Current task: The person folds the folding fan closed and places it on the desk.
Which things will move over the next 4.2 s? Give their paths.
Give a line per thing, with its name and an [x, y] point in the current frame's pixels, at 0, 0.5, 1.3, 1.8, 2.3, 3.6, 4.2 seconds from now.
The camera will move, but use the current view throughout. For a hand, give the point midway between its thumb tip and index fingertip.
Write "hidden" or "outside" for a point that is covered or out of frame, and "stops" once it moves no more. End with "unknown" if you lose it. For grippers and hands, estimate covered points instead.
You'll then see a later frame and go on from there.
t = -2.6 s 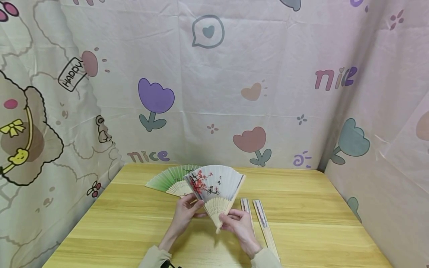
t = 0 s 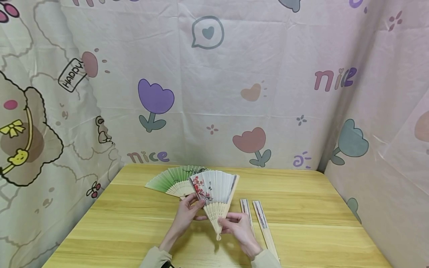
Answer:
white folding fan with red blossoms: [215, 201] [214, 201] [213, 203] [213, 204] [214, 205] [213, 209] [213, 210]
right hand: [214, 222] [214, 220] [212, 224] [212, 225] [212, 226] [210, 229] [210, 230]

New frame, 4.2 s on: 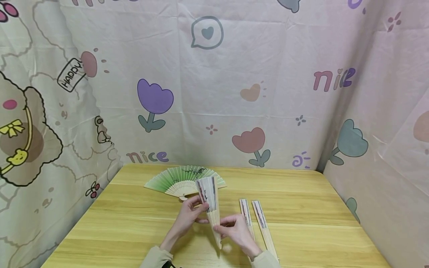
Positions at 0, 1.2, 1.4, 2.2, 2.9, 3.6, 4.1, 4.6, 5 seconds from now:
white folding fan with red blossoms: [212, 210] [212, 214] [212, 215] [211, 218] [214, 223] [219, 225] [223, 227] [226, 228] [228, 229]
left hand: [205, 204] [206, 205] [204, 203] [204, 202] [205, 201] [210, 200] [215, 202] [217, 205] [217, 206]
right hand: [209, 230] [208, 235] [208, 236] [207, 239] [211, 238] [218, 240] [223, 241] [225, 241] [227, 240]

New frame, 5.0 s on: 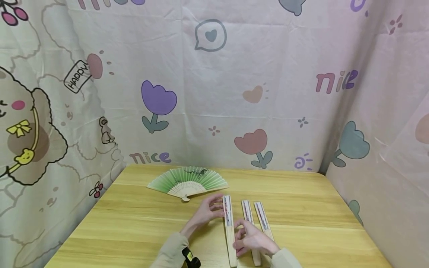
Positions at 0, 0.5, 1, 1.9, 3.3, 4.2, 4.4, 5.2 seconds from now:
left hand: [219, 207] [222, 209] [222, 211] [203, 196] [162, 193] [163, 194] [163, 194] [169, 191]
right hand: [229, 241] [231, 242] [232, 240] [223, 214] [198, 191] [197, 191] [197, 191] [200, 190]

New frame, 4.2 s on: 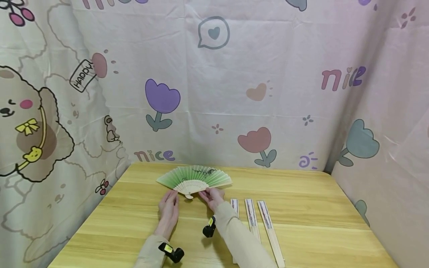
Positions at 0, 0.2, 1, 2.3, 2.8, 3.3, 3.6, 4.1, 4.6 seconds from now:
green folding fan: [192, 181] [192, 181] [191, 179] [203, 176] [211, 179] [217, 185] [218, 187] [219, 191] [221, 193]
left hand: [167, 191] [167, 192] [172, 189] [186, 189] [194, 193] [198, 195] [200, 196] [200, 198] [202, 200]
right hand: [200, 190] [200, 190] [203, 188] [208, 191] [214, 196] [220, 201] [221, 204] [223, 208] [224, 212]

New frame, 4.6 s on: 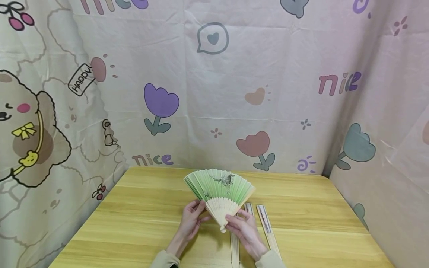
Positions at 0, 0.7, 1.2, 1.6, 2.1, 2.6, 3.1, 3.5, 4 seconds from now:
right hand: [223, 216] [221, 218] [221, 219] [222, 220] [224, 220] [226, 218] [225, 219] [224, 222] [223, 225]

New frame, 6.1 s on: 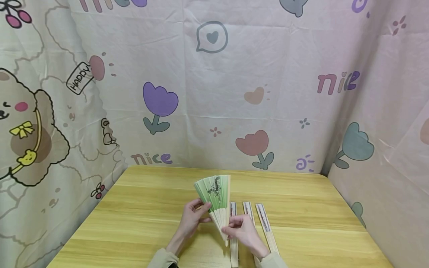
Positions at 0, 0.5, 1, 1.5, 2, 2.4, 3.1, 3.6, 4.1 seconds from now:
green folding fan: [218, 206] [217, 208] [216, 210] [216, 210] [215, 212] [215, 213] stops
right hand: [219, 235] [219, 235] [219, 239] [220, 239] [220, 240] [218, 241] [217, 241] stops

